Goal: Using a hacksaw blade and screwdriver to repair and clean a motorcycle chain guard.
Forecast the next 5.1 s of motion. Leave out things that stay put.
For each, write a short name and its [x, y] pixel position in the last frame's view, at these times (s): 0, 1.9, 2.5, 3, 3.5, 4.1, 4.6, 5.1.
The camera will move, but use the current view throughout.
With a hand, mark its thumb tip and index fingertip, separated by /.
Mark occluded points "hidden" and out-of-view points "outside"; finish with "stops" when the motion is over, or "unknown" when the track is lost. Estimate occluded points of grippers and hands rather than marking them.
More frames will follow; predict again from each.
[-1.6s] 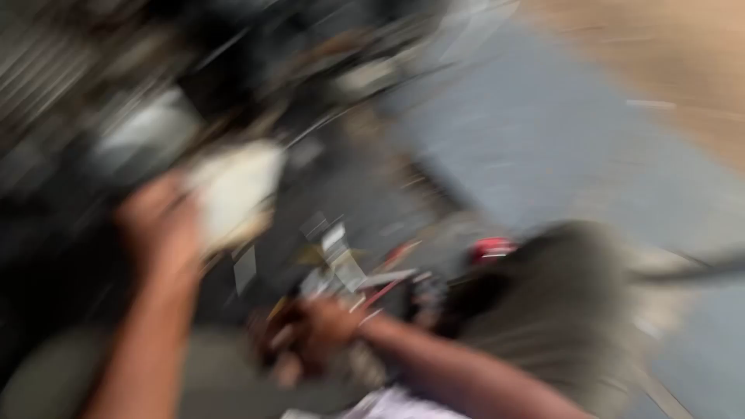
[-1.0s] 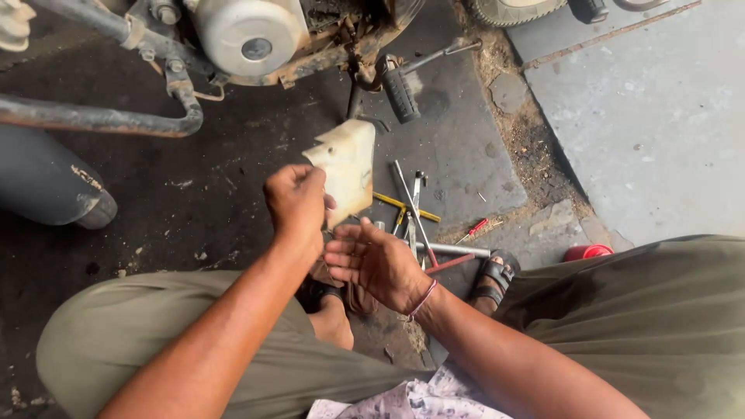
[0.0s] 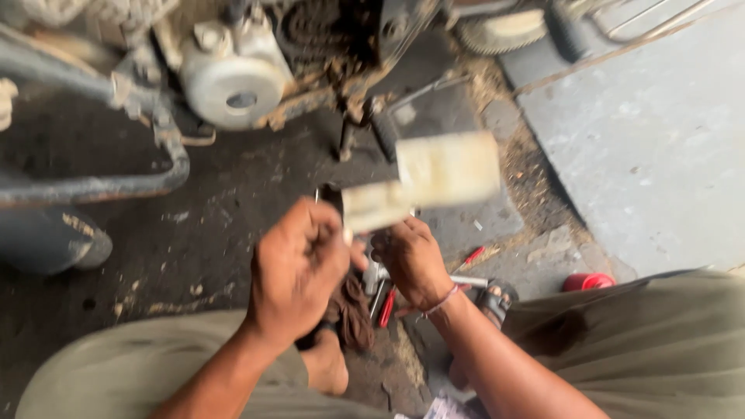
cream plastic chain guard: [425, 184] [363, 234] [369, 224] [264, 155] [276, 136] [271, 123] [264, 155] [265, 158]
right hand: [389, 221]/[376, 219] [437, 234]/[434, 219] [420, 229]/[417, 216] [396, 264]/[393, 262] [357, 259]/[354, 254] [406, 227]/[416, 218] [445, 235]/[444, 228] [459, 247]/[448, 234]

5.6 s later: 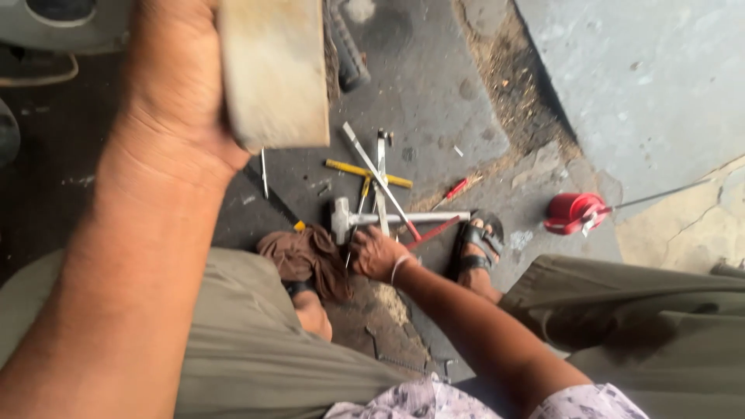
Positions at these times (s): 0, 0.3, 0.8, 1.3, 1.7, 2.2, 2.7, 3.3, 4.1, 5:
cream plastic chain guard: [277, 64] [321, 49] [350, 33] [281, 11] outside [389, 13] [449, 102] [538, 120] [442, 76] [406, 46]
large red-handled screwdriver: [374, 254] [369, 271] [402, 247] [343, 239] [622, 142] [624, 98] [646, 86] [689, 94] [729, 109] [592, 88]
right hand: [363, 265]/[367, 260] [368, 258]/[370, 252] [389, 226]/[390, 211] [367, 241]/[346, 218] [589, 162]/[603, 126] [602, 137]/[610, 81] [585, 95]/[561, 93] [588, 97]/[583, 102] [607, 114]/[599, 122] [564, 133]/[574, 81]

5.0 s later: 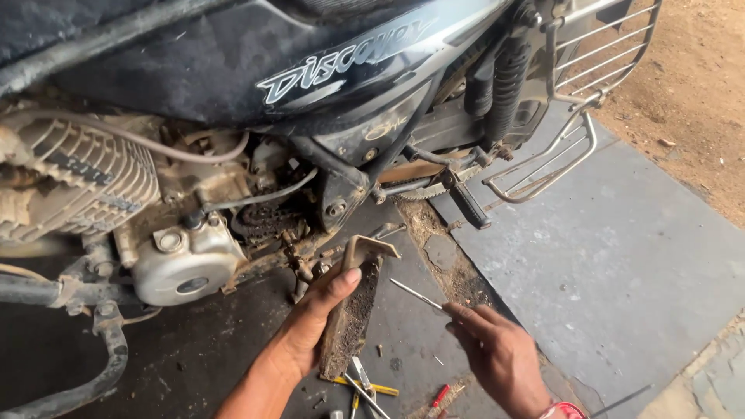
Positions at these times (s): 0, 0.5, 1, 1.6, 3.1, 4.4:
cream plastic chain guard: [353, 305] [361, 311] [370, 310] [399, 303] [519, 278] [572, 232]
large red-handled screwdriver: [442, 308] [431, 300] [433, 312] [447, 324] [532, 296] [577, 295]
left hand: [349, 279]/[365, 259] [362, 280]/[381, 278] [375, 282]/[390, 281] [412, 297]/[414, 261] [531, 289]/[524, 242] [564, 255]/[548, 203]
right hand: [450, 329]/[445, 302] [460, 327]/[427, 294] [449, 336]/[428, 310] [464, 342]/[447, 317] [542, 320]/[532, 296] [579, 305]/[579, 301]

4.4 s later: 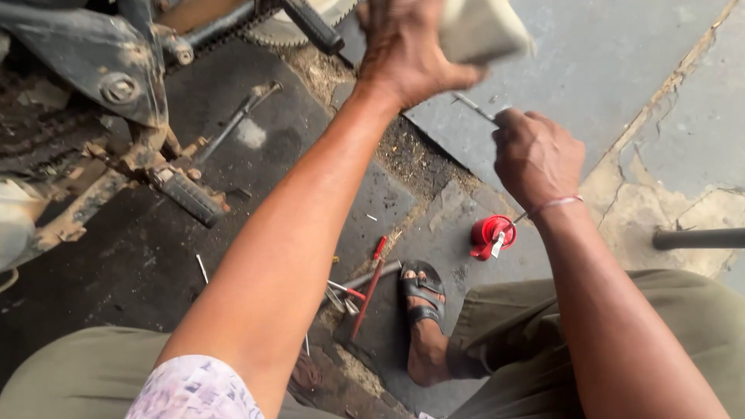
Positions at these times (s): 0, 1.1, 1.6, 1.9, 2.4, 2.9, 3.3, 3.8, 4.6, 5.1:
cream plastic chain guard: [480, 29] [19, 203] [54, 177] [146, 145] [279, 116] [342, 118] [350, 117] [321, 120] [314, 128] [297, 133]
large red-handled screwdriver: [494, 120] [335, 165] [282, 308] [318, 306] [363, 275] [384, 249] [395, 226] [375, 259] [370, 207] [352, 229]
left hand: [473, 69]/outside outside [47, 256]/[26, 70] [149, 229]/[112, 41] [285, 186]/[260, 34] [352, 171]/[323, 52] [357, 148]/[332, 50] [312, 138]/[313, 52] [293, 137]/[308, 79] [264, 134]/[287, 106]
right hand: [496, 132]/[498, 127] [356, 168]/[362, 159] [365, 312]/[334, 281] [383, 314]/[356, 283] [402, 306]/[380, 268] [409, 288]/[382, 238] [412, 275]/[391, 228] [402, 279]/[384, 244] [379, 255]/[372, 216] [369, 266]/[356, 229]

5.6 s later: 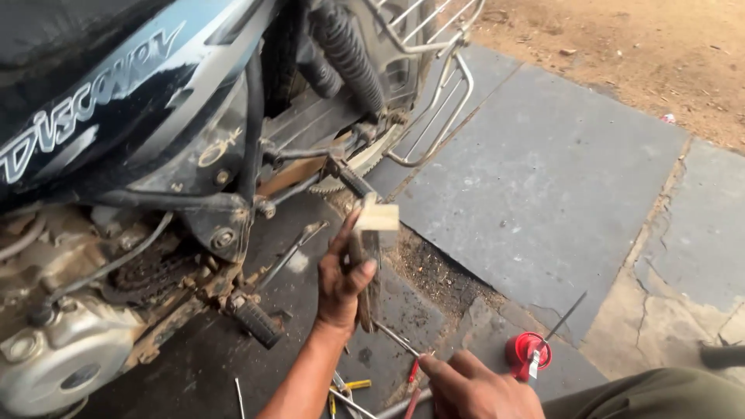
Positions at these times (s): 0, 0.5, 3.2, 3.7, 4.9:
cream plastic chain guard: [369, 254] [367, 247] outside outside [145, 339]
large red-handled screwdriver: [417, 355] [407, 342] [469, 353] stops
left hand: [375, 272]/[363, 209] [372, 271]/[360, 206] outside/[74, 359] outside/[79, 386] [111, 347]/[145, 285]
right hand: [438, 387]/[420, 352] [433, 376]/[415, 346] outside outside [373, 381]/[366, 350]

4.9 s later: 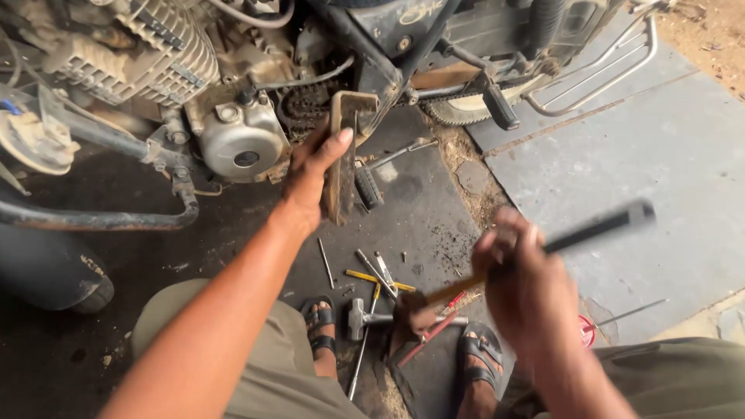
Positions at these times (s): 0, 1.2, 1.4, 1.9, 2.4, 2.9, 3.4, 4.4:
cream plastic chain guard: [345, 151] [384, 160] [387, 161] [387, 166] [386, 162] [381, 161] [379, 159] [365, 153]
hacksaw blade with yellow end: [547, 248] [388, 232] [383, 237] [385, 235] [387, 224] [383, 214] [383, 207] [373, 183]
brown cloth rag: [410, 326] [401, 271] [394, 271] [393, 271] [395, 263] [391, 269] [392, 265] [391, 256]
left hand: [342, 137]/[348, 119] [388, 180]/[378, 133] [391, 184]/[379, 132] [396, 188]/[377, 139] [396, 186]/[374, 140] [390, 176]/[371, 137] [383, 171]/[367, 137] [362, 154]/[361, 130]
right hand: [505, 240]/[496, 226] [405, 270]/[399, 251] [398, 273]/[395, 258] [400, 270]/[391, 255] [394, 254]/[392, 238] [389, 249]/[387, 229] [388, 238]/[381, 221] [380, 212]/[374, 202]

